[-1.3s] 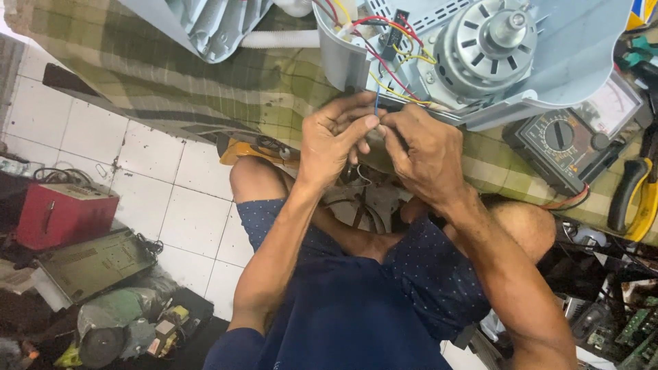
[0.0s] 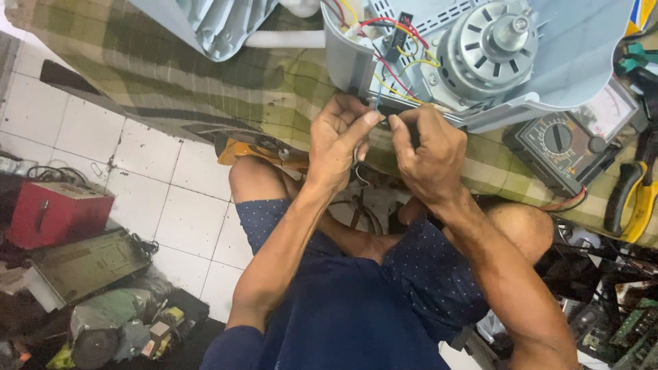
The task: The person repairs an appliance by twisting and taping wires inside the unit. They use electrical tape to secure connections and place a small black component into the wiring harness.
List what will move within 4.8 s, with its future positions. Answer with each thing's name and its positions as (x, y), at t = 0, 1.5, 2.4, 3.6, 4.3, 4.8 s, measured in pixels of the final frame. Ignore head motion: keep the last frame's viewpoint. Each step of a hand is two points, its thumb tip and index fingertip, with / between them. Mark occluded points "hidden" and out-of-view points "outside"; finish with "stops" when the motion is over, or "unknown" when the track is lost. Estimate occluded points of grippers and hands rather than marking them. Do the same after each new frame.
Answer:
thin blue wire: (377, 106) (380, 109) (376, 108) (377, 105) (398, 134) (399, 133)
left hand: (377, 113)/(365, 110) (379, 122)/(374, 90) (377, 114)/(366, 107) (374, 118)/(364, 104) (362, 112)/(356, 98) (343, 102)/(344, 92)
right hand: (398, 116)/(399, 124) (389, 125)/(394, 127) (389, 128)/(388, 130) (390, 126)/(391, 130) (441, 126)/(434, 120) (464, 124)/(459, 121)

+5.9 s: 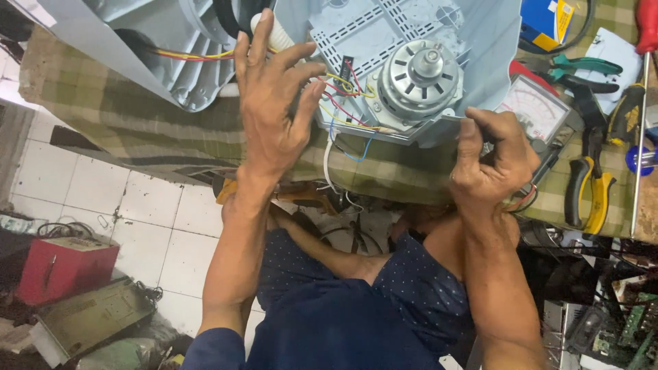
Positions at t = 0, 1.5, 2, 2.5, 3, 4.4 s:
roll of black electrical tape: hidden hidden hidden hidden (624, 93) (347, 187)
left hand: (318, 81)/(327, 71) (319, 82)/(315, 84) (323, 82)/(320, 84) (327, 82)/(323, 77) (324, 113)/(303, 76) (337, 205)/(328, 180)
right hand: (473, 119)/(470, 112) (429, 63)/(462, 61) outside (597, 95)/(611, 85) (599, 141)/(626, 117) (356, 195)/(359, 162)

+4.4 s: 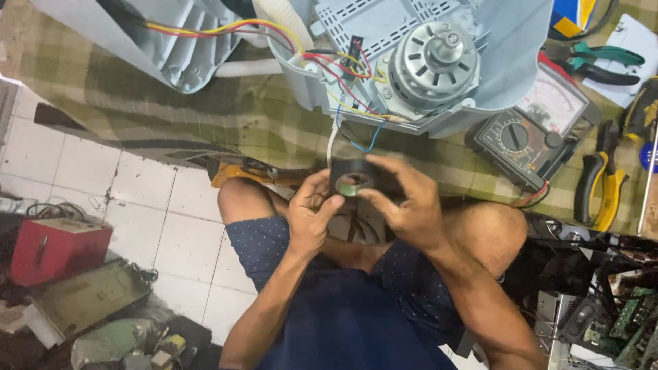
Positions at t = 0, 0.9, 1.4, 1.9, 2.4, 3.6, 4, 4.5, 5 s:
roll of black electrical tape: (353, 179) (353, 173) (352, 172) (350, 173) (348, 178) (353, 165) (348, 147) stops
left hand: (340, 197)/(332, 169) (338, 179)/(333, 154) (338, 174)/(335, 147) (341, 177)/(335, 145) (333, 177)/(333, 151) (344, 171)/(337, 134) (351, 154)/(332, 104) (363, 174)/(320, 106) (362, 170)/(347, 105)
right hand: (362, 188)/(367, 153) (367, 178)/(368, 159) (365, 184)/(365, 163) (365, 185)/(364, 165) (359, 191)/(358, 166) (371, 184)/(372, 170) (375, 164)/(364, 146) (369, 166)/(362, 144) (354, 180)/(380, 181)

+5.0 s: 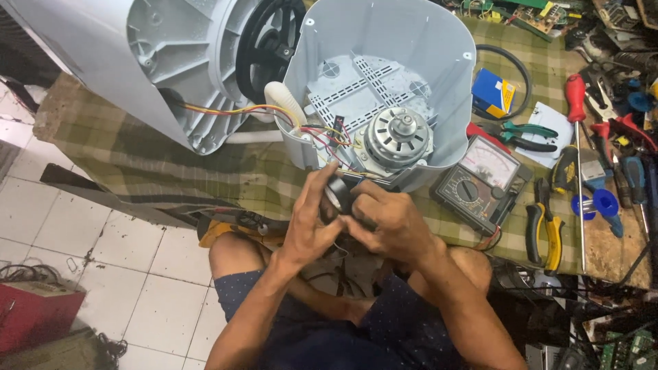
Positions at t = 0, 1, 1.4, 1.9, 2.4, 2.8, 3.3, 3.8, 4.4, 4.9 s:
roll of black electrical tape: (337, 194) (341, 189) (338, 190) (353, 205) (316, 201) (318, 188) (335, 183) (332, 180) hidden hidden
yellow and black pliers: (543, 221) (543, 221) (543, 221) (543, 221) (543, 221) (564, 199) (424, 175) (391, 168) (385, 172) (586, 175)
left hand: (346, 214)/(333, 162) (361, 210)/(345, 153) (364, 208)/(342, 147) (359, 212)/(362, 192) (301, 167)/(307, 169) (308, 150)/(314, 151) (323, 140)/(339, 140) (333, 140)/(342, 129) (346, 139)/(350, 130) (398, 170)/(401, 165)
right hand: (339, 219)/(360, 219) (360, 187)/(362, 185) (359, 184)/(353, 174) (361, 213)/(360, 210) (571, 197)/(591, 204) (558, 219)/(566, 225) (417, 205)/(433, 182) (390, 199)/(412, 170) (411, 177)/(425, 182) (563, 189)/(583, 202)

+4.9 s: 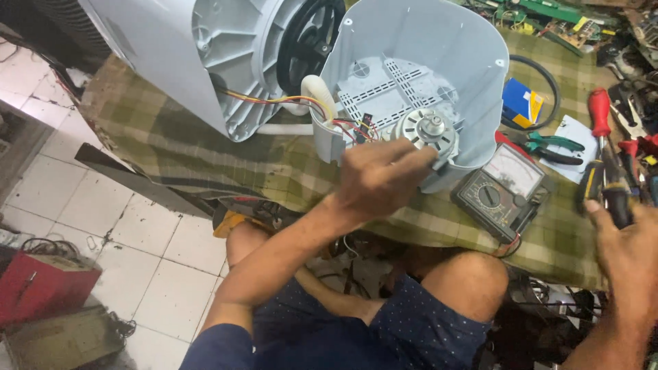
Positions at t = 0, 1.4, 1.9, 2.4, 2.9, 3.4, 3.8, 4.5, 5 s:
roll of black electrical tape: hidden (539, 205) (520, 192) (511, 191) stops
yellow and black pliers: (612, 190) (571, 221) stops
strip of black tape: hidden hidden (441, 92) (359, 103) (380, 77) (382, 89) (375, 89) (367, 95) (378, 81)
thin red wire: (344, 122) (344, 122) (344, 122) (352, 126) (362, 106) stops
left hand: (430, 164)/(432, 160) (563, 219)/(556, 186) (472, 217)/(491, 208) (345, 132)/(343, 125) (350, 109)/(347, 114) (348, 108)/(353, 112) (351, 107)/(353, 111) (357, 109)/(350, 112) (352, 106)/(348, 113)
right hand: (587, 202)/(606, 217) (651, 186)/(636, 167) (439, 122)/(454, 87) (353, 132)/(362, 95) (370, 106)/(383, 76) (372, 96)/(372, 97) (363, 98)/(370, 98) (358, 104)/(367, 97) (377, 86)/(374, 93)

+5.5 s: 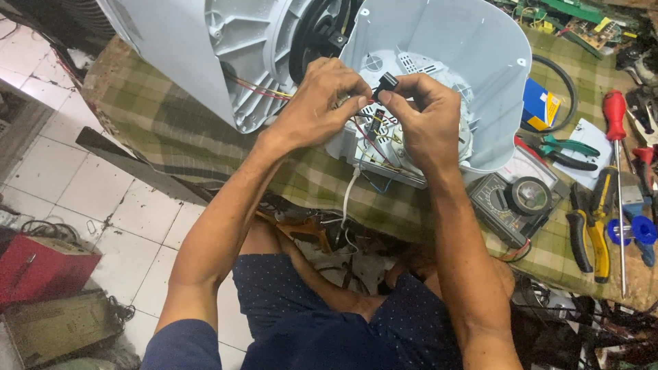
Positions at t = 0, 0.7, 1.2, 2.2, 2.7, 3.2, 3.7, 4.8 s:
strip of black tape: (387, 83) (378, 85) (381, 89) (378, 89) (376, 91) (371, 81) (366, 107) (383, 80)
left hand: (367, 100)/(364, 107) (367, 100)/(362, 105) (370, 97)/(360, 105) (369, 96)/(362, 91) (366, 96)/(362, 89) (367, 96)/(361, 90) (363, 98)/(361, 93) (375, 98)/(365, 103)
right hand: (378, 92)/(384, 89) (372, 95)/(377, 91) (380, 91)/(398, 71) (378, 96)/(388, 87) (385, 85)/(399, 78) (400, 80)/(399, 84) (374, 101)/(382, 107) (385, 85)/(385, 98)

